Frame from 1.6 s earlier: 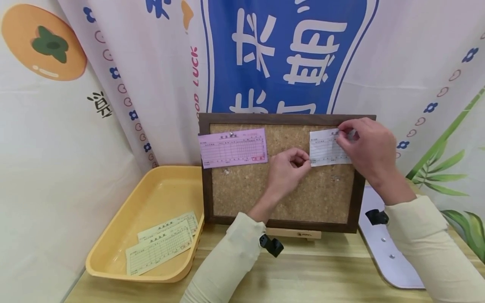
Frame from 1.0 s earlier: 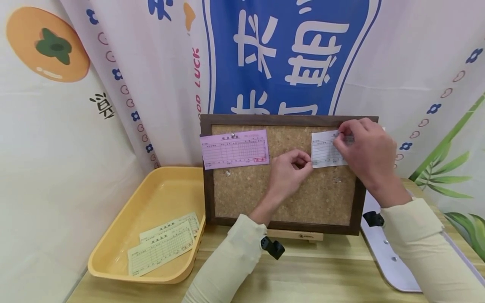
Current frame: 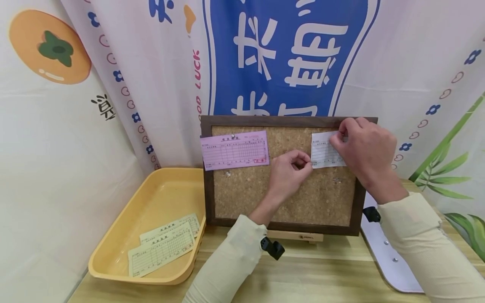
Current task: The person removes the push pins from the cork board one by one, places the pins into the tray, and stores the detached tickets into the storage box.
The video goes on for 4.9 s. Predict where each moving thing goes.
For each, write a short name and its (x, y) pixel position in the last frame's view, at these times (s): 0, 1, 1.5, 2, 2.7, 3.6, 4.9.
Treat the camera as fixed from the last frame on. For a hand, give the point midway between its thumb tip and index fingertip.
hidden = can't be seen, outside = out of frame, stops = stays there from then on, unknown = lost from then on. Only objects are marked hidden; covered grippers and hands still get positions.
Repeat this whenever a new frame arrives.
white paper ticket: (343, 150) (342, 150) (342, 150) (341, 150) (341, 150) (342, 151) (324, 168)
left hand: (303, 165) (302, 164) (302, 165) (302, 165) (302, 164) (303, 165) (272, 179)
right hand: (334, 133) (335, 132) (336, 133) (334, 133) (335, 134) (337, 136) (369, 179)

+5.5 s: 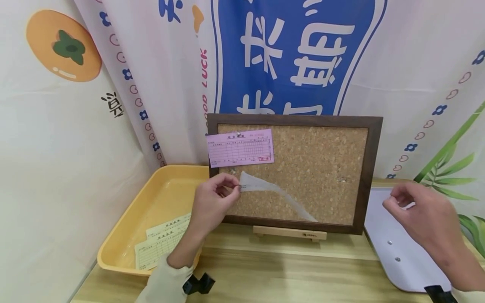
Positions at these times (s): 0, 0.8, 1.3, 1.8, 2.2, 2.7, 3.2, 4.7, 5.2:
white paper ticket: (277, 191) (220, 188) (202, 194) (183, 202) (179, 204) (187, 221) stops
left hand: (232, 188) (174, 197) (160, 208) (144, 212) (141, 217) (143, 217) (155, 211) (203, 172) (206, 159)
right hand: (387, 198) (394, 212) (394, 218) (394, 223) (394, 227) (395, 227) (393, 224) (324, 188) (288, 165)

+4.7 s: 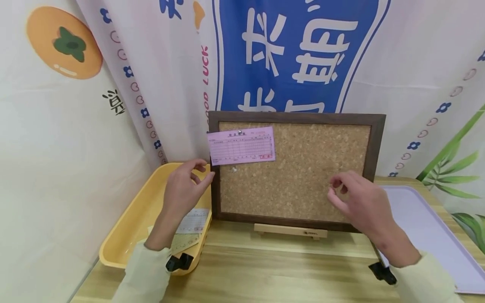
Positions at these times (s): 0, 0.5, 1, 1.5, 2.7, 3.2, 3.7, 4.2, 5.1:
left hand: (204, 170) (207, 156) (208, 151) stops
right hand: (325, 186) (290, 163) (263, 151) (249, 143) (233, 133) stops

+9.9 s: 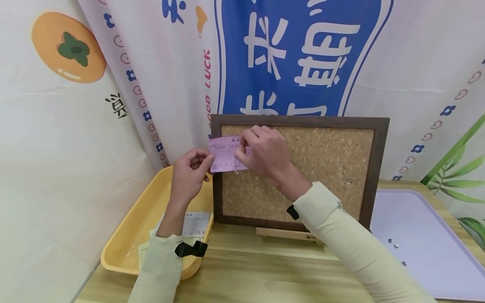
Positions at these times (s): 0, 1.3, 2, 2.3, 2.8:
pink paper ticket: (241, 153) (210, 186) (176, 196) (172, 202) (175, 207)
left hand: (207, 157) (173, 189) (142, 201) (140, 206) (144, 207)
right hand: (238, 146) (344, 191) (397, 217) (405, 228) (412, 231)

